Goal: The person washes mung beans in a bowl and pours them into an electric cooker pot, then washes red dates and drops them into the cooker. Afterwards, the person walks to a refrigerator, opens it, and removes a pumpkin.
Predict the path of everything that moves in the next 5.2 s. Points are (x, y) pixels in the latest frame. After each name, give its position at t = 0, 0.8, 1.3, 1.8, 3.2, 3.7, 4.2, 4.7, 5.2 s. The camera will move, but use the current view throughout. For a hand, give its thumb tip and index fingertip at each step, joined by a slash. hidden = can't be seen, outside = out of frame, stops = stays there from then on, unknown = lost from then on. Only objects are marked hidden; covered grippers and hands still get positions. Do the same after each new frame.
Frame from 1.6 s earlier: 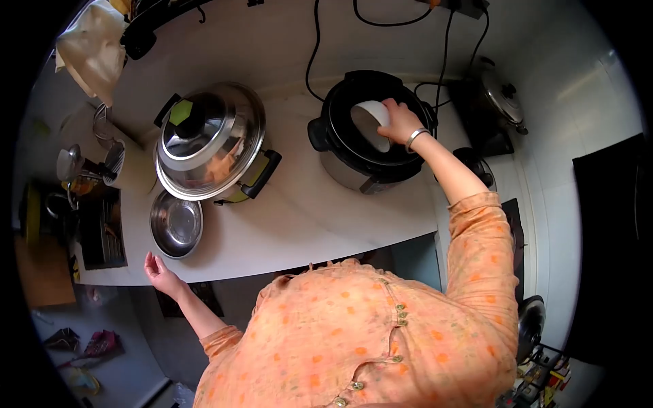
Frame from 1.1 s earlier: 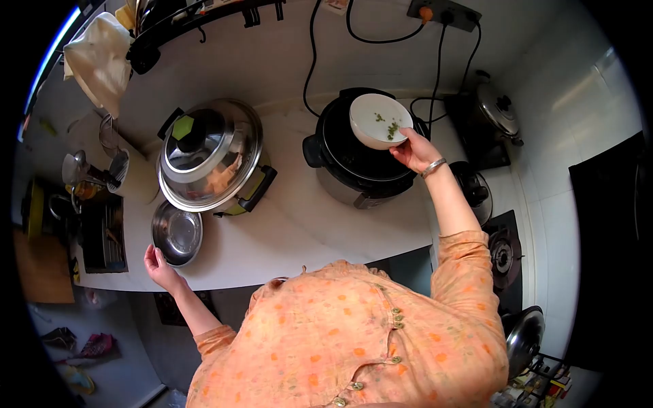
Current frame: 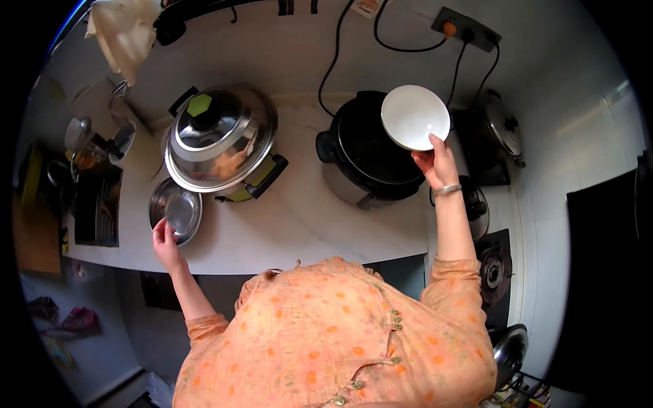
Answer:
small white bowl: (415, 117) (145, 236) (121, 215) (131, 212) (228, 226) (244, 219) (251, 217) (251, 217) hidden
left hand: (167, 225)/(165, 219) (178, 262)/(174, 252) (125, 284)/(123, 279) (114, 277)/(113, 273) (87, 216)/(84, 213) (99, 219)/(98, 215) (80, 230)/(78, 236) (81, 226)/(74, 221) (174, 333)/(172, 333)
right hand: (431, 133)/(427, 130) (167, 241)/(165, 229) (129, 226)/(135, 215) (137, 222)/(142, 214) (235, 241)/(241, 235) (253, 232)/(256, 229) (237, 242)/(243, 251) (158, 269)/(165, 279) (145, 283)/(149, 284)

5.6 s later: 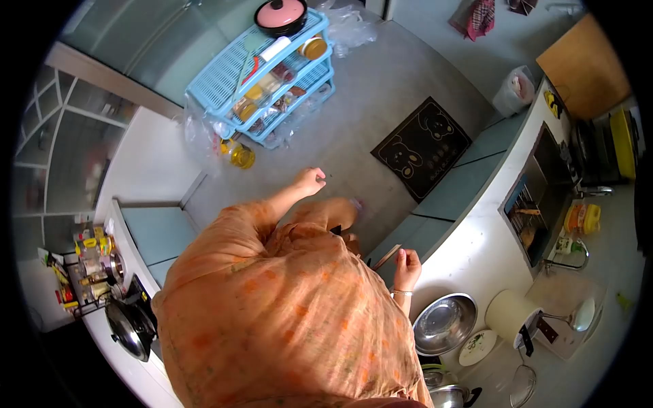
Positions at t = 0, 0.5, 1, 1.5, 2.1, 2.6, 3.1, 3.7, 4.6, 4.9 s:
brown sweet potato: hidden hidden hidden hidden hidden hidden hidden (304, 83) (297, 97) (316, 84)
left hand: (323, 182)/(321, 176) (308, 168)/(306, 163) (282, 142)/(280, 140) (275, 146)/(272, 148) (298, 101)/(295, 103) (310, 79)/(307, 82) (321, 86)/(318, 88) (316, 99)/(313, 102) (299, 95)/(301, 100) (315, 91)/(320, 96)
right hand: (402, 250)/(400, 254) (391, 232)/(388, 230) (366, 166)/(369, 163) (401, 131)/(402, 125) (402, 109)/(403, 107) (374, 97)/(376, 97) (383, 136)/(380, 140) (371, 153)/(368, 161) (368, 144)/(360, 152) (364, 156)/(357, 163)

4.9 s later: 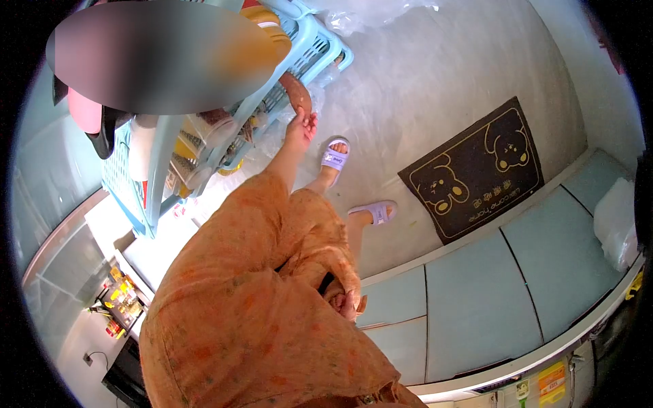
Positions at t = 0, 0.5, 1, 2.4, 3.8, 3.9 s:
clear plastic jar of red dates: (214, 122) (214, 122) (214, 122) (226, 127) outside outside
brown sweet potato: (297, 94) (274, 96) (270, 104) hidden hidden hidden
left hand: (298, 107)/(306, 115) (275, 96)/(283, 106) (296, 120)/(299, 125) (216, 128)/(222, 116) outside outside
right hand: (354, 291)/(339, 306) (351, 292)/(337, 307) (355, 293)/(342, 307) (401, 346)/(390, 351) outside outside

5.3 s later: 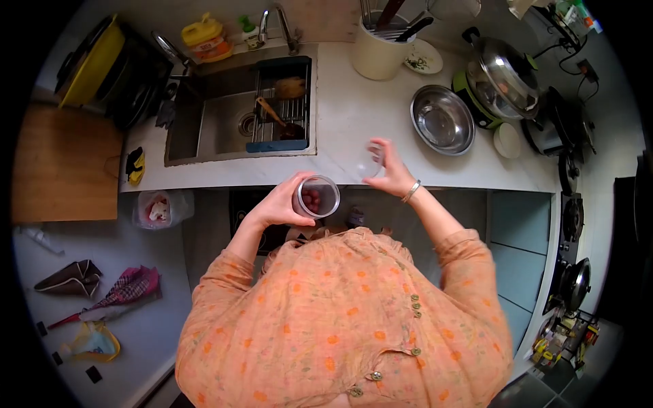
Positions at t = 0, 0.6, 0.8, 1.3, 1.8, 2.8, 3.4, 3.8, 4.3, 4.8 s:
clear plastic jar of red dates: (316, 198) (346, 164) (358, 153) (330, 161) (334, 162) (338, 157) (348, 156) (330, 160) (346, 153) (336, 161)
clear round jar lid: (369, 160) (392, 155) (392, 155) (392, 155) (392, 155) (392, 155) (392, 155) (392, 155) (373, 156) (337, 157)
left hand: (316, 223)/(318, 179) (352, 190)/(344, 138) (342, 176)/(332, 127) (294, 152)/(310, 140) (289, 154)/(303, 144) (292, 152)/(303, 146) (325, 166)/(325, 156) (340, 183)/(327, 151) (346, 175)/(331, 144) (345, 176)/(329, 148)
right hand: (366, 181)/(372, 147) (363, 184)/(380, 140) (354, 183)/(367, 137) (353, 170)/(340, 138) (354, 173)/(345, 140) (356, 176)/(352, 137) (345, 183)/(360, 147) (345, 187)/(357, 145) (374, 168)/(376, 129) (345, 177)/(328, 142)

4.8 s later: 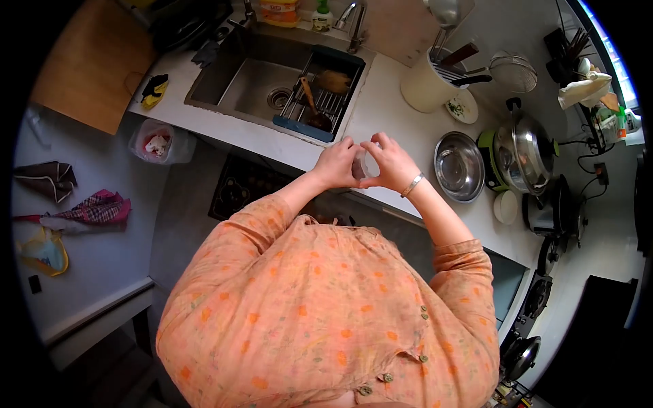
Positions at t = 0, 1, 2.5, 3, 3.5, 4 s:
clear plastic jar of red dates: (364, 165) (370, 182) (269, 335) hidden hidden hidden
clear round jar lid: (369, 162) (370, 181) (268, 336) hidden hidden hidden
handful of red dates: hidden hidden (318, 356) (319, 353) (294, 358) (266, 305)
left hand: (365, 183)/(361, 152) (365, 197)/(351, 176) (315, 352)/(314, 351) (316, 349)/(316, 347) (292, 354)/(292, 351) (257, 300)/(258, 298)
right hand: (367, 183)/(367, 146) (378, 200)/(365, 159) (269, 341)/(267, 329) (267, 339)/(265, 332) (313, 256)/(314, 252) (291, 262)/(290, 262)

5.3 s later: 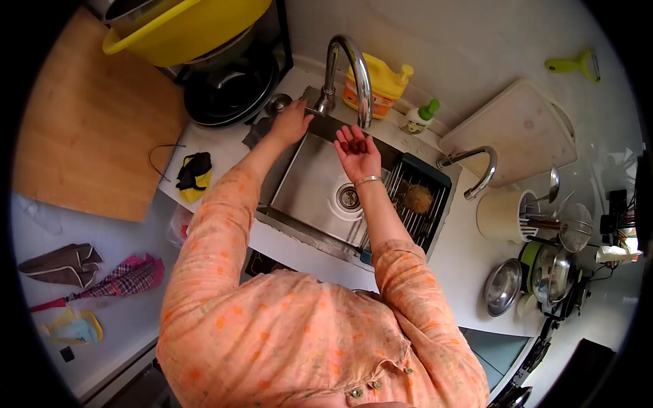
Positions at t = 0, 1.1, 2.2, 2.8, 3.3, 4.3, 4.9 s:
large chrome gooseneck faucet: (345, 56) (347, 75) stops
left hand: (310, 114)/(305, 98) (361, 144)/(365, 137) (354, 134)/(355, 126) (332, 129)/(325, 147) (330, 219)/(328, 209) (446, 261)/(443, 249) (460, 263)/(453, 254)
right hand: (369, 136)/(355, 128) (366, 136)/(358, 132) (356, 140)/(345, 138) (343, 184)/(348, 186) (396, 220)/(397, 219) (511, 341)/(509, 343) (583, 331)/(579, 324)

